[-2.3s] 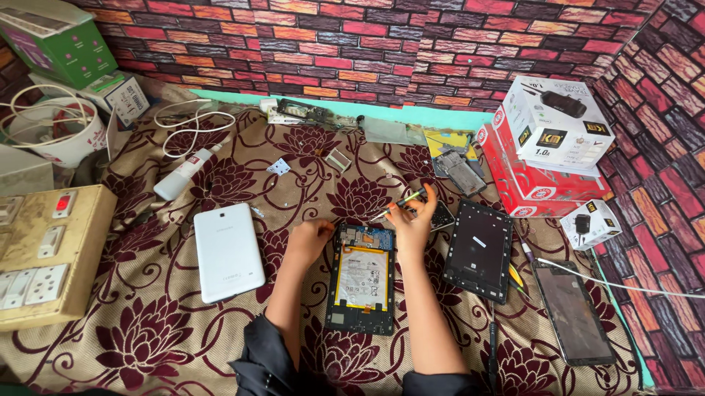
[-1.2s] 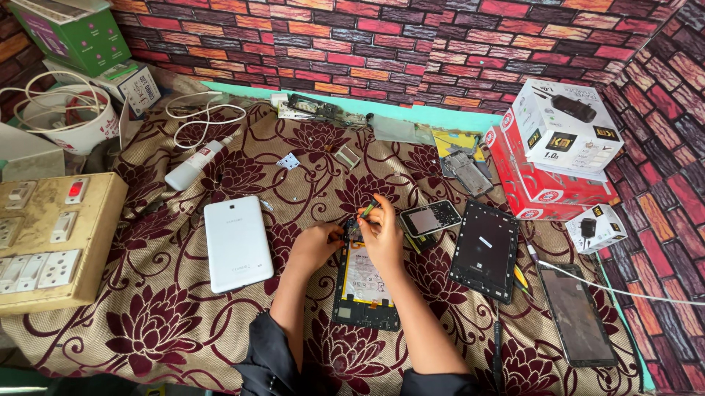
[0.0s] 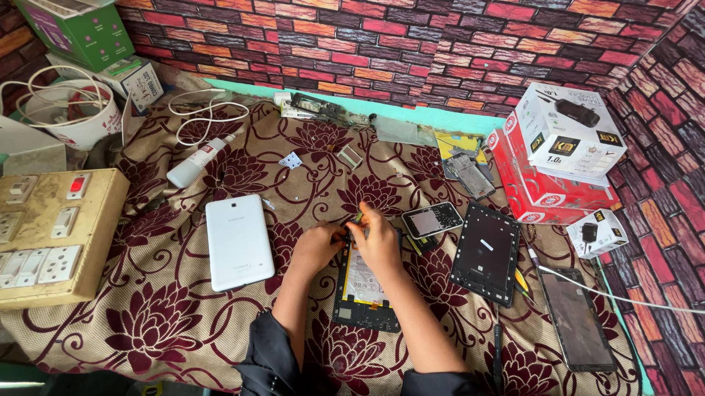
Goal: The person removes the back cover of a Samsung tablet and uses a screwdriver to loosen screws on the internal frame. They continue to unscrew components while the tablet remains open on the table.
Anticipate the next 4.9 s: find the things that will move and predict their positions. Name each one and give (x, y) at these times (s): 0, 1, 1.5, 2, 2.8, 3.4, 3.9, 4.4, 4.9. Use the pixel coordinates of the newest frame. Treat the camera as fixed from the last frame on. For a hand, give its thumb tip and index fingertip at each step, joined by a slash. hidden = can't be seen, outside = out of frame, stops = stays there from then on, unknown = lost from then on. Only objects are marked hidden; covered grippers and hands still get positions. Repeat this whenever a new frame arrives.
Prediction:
small green and yellow screwdriver: (357, 219) (357, 217) (360, 215) (355, 213) (342, 220) (388, 209) (368, 214) (360, 218) (354, 216)
right hand: (348, 225)/(364, 204) (346, 216)/(360, 201) (354, 221)/(362, 199) (352, 220)/(353, 195) (344, 230)/(342, 206) (385, 212)/(405, 190) (364, 221)/(376, 199) (356, 224)/(365, 202) (353, 221)/(360, 204)

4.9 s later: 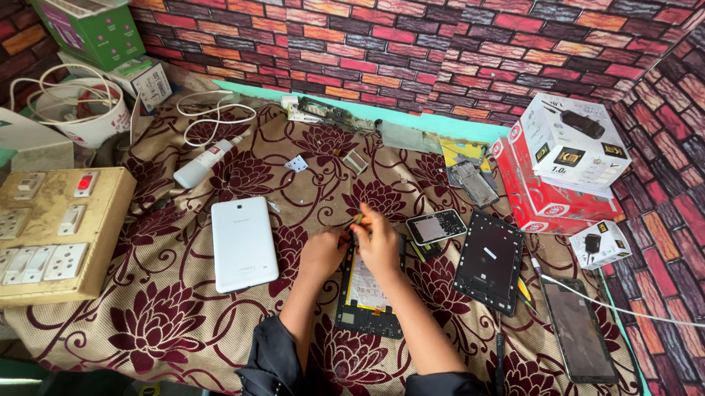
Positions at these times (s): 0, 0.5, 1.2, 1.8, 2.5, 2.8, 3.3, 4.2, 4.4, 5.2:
small green and yellow screwdriver: (357, 220) (354, 214) (352, 214) (377, 218) (382, 218) (382, 218) (381, 218) (374, 222) stops
left hand: (346, 245)/(344, 237) (340, 236)/(341, 222) (352, 237)/(341, 233) (361, 238)/(358, 230) (347, 244)/(346, 233) (348, 244)/(347, 233) (348, 244)/(347, 232) (367, 236)/(367, 226) (371, 236)/(362, 227) (330, 223)/(331, 215)
right hand: (355, 225)/(363, 208) (357, 234)/(350, 226) (356, 227)/(359, 211) (374, 219)/(393, 195) (379, 222)/(391, 202) (379, 223)/(389, 203) (378, 223)/(388, 204) (364, 227)/(379, 209) (367, 228)/(381, 211) (371, 230)/(384, 210)

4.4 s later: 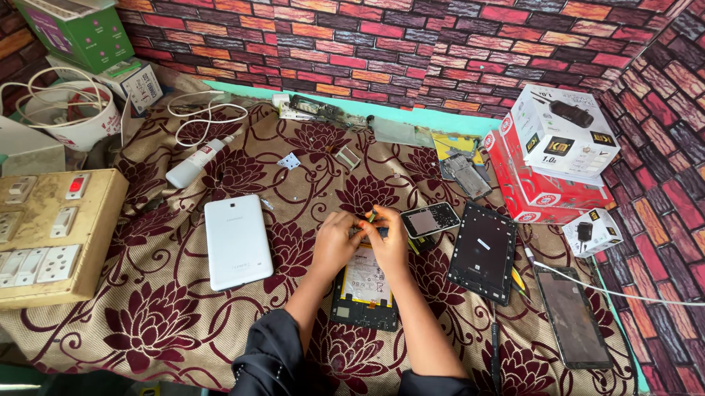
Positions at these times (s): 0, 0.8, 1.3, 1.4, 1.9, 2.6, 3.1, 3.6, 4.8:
left hand: (367, 232)/(358, 224) (326, 221)/(327, 213) (347, 238)/(347, 222) (347, 239)/(347, 222) (356, 246)/(344, 218) (356, 247)/(343, 217) (351, 244)/(345, 219) stops

